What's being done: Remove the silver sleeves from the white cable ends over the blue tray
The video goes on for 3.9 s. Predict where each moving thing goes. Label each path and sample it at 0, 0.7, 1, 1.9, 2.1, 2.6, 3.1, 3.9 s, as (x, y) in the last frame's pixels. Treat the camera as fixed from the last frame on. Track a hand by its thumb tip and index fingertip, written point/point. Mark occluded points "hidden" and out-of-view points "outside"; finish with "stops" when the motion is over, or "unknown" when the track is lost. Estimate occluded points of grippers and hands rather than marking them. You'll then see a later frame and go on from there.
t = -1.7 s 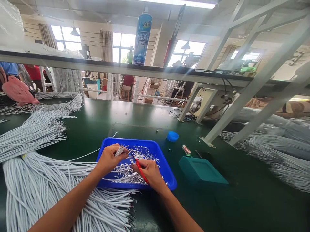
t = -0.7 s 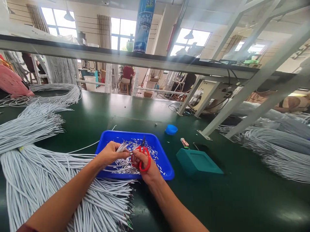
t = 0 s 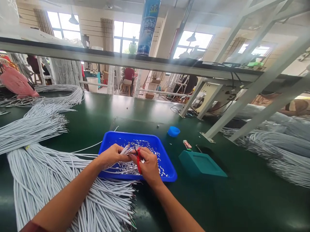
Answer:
bunch of white cables: (123, 153) (117, 148) (118, 149) (121, 153) (122, 154) (122, 151) (121, 150) (118, 150)
left hand: (133, 159)/(133, 160) (127, 151)/(125, 151) (128, 151)/(126, 151) (130, 155)/(123, 162) (130, 156)/(124, 162) (133, 152)/(130, 153) (132, 150)/(128, 151) (129, 150)/(127, 154)
right hand: (132, 154)/(134, 159) (129, 160)/(137, 168) (129, 160)/(142, 168) (134, 154)/(135, 161) (135, 151)/(135, 150) (134, 154)/(134, 153) (133, 160)/(146, 165) (130, 161)/(138, 166)

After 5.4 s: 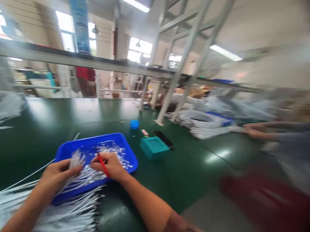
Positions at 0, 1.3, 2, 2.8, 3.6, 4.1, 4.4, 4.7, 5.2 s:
red-handled scissors: (102, 164) (97, 172) (97, 164) (102, 164) (99, 171) (104, 163) (99, 167) (105, 162) (103, 166)
bunch of white cables: (74, 162) (70, 166) (73, 171) (74, 166) (70, 167) (70, 165) (79, 170) (78, 168) (80, 173)
left hand: (83, 168)/(81, 169) (82, 165)/(80, 168) (85, 169)/(81, 177) (84, 163)/(85, 163) (84, 162)/(83, 169) (83, 161)/(82, 165) (91, 167)/(82, 178) (90, 167)/(87, 172) (91, 168)/(88, 178)
right hand: (87, 168)/(89, 168) (88, 176)/(99, 179) (85, 166)/(87, 170) (91, 166)/(94, 167) (89, 171)/(104, 174) (92, 166)/(94, 166) (91, 165)/(94, 170) (94, 159)/(95, 167) (92, 163)/(94, 163)

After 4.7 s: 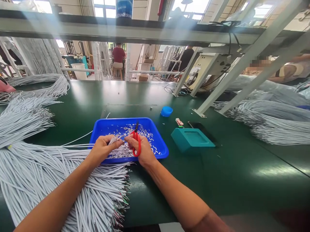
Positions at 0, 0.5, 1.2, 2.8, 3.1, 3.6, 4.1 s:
red-handled scissors: (137, 141) (135, 144) (131, 145) (136, 142) (144, 136) (131, 148) (129, 148)
bunch of white cables: (113, 141) (114, 145) (106, 134) (112, 143) (109, 141) (110, 144) (105, 137)
left hand: (123, 142)/(120, 146) (124, 144)/(121, 151) (117, 133)/(117, 133) (124, 143)/(119, 147) (121, 142)/(120, 146) (117, 152)/(114, 147) (114, 143)/(112, 142)
right hand: (127, 136)/(127, 144) (125, 139)/(127, 140) (125, 143)/(136, 148) (127, 139)/(127, 144) (135, 131)/(138, 137) (120, 146)/(120, 148) (119, 147)/(127, 152)

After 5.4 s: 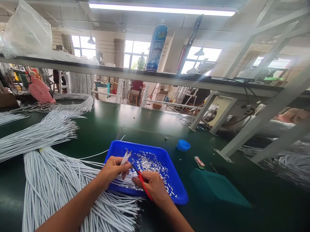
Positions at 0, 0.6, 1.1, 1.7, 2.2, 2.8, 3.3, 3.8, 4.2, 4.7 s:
red-handled scissors: (142, 180) (154, 172) (164, 165) (151, 172) (145, 177) (143, 176) (150, 174) (159, 173) (151, 172) (144, 179)
bunch of white cables: (124, 160) (125, 165) (125, 170) (128, 166) (127, 159) (126, 162) (130, 168) (129, 167) (127, 164) (124, 159)

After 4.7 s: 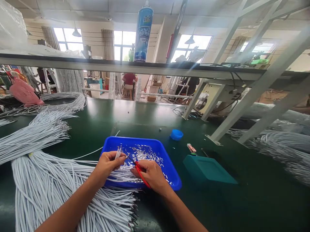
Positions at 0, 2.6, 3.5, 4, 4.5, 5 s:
red-handled scissors: (139, 172) (141, 166) (140, 173) hidden hidden (144, 162)
bunch of white cables: (118, 155) (116, 160) (116, 159) (116, 159) (124, 167) (120, 163)
left hand: (127, 157)/(126, 157) (125, 161)/(125, 159) (127, 157)/(127, 159) (124, 158)/(126, 164) (131, 171)/(127, 174) (129, 165)/(128, 162)
right hand: (131, 167)/(144, 176) (132, 168)/(133, 167) (131, 169)/(144, 176) unknown

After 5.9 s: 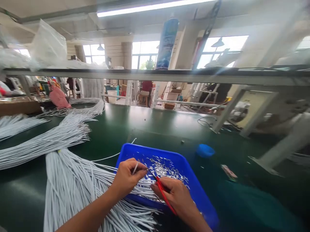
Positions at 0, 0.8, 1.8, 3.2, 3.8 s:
red-handled scissors: (161, 189) (168, 183) (163, 187) (169, 179) (189, 174)
bunch of white cables: (135, 169) (143, 179) (136, 170) (141, 174) (132, 183)
left hand: (146, 170)/(147, 171) (152, 183)/(150, 186) (146, 168)/(144, 167) (151, 171)/(148, 175) (133, 155)/(136, 151)
right hand: (151, 182)/(165, 195) (153, 181)/(154, 187) (153, 180)/(162, 191) (157, 175)/(155, 176) (178, 162)/(176, 171)

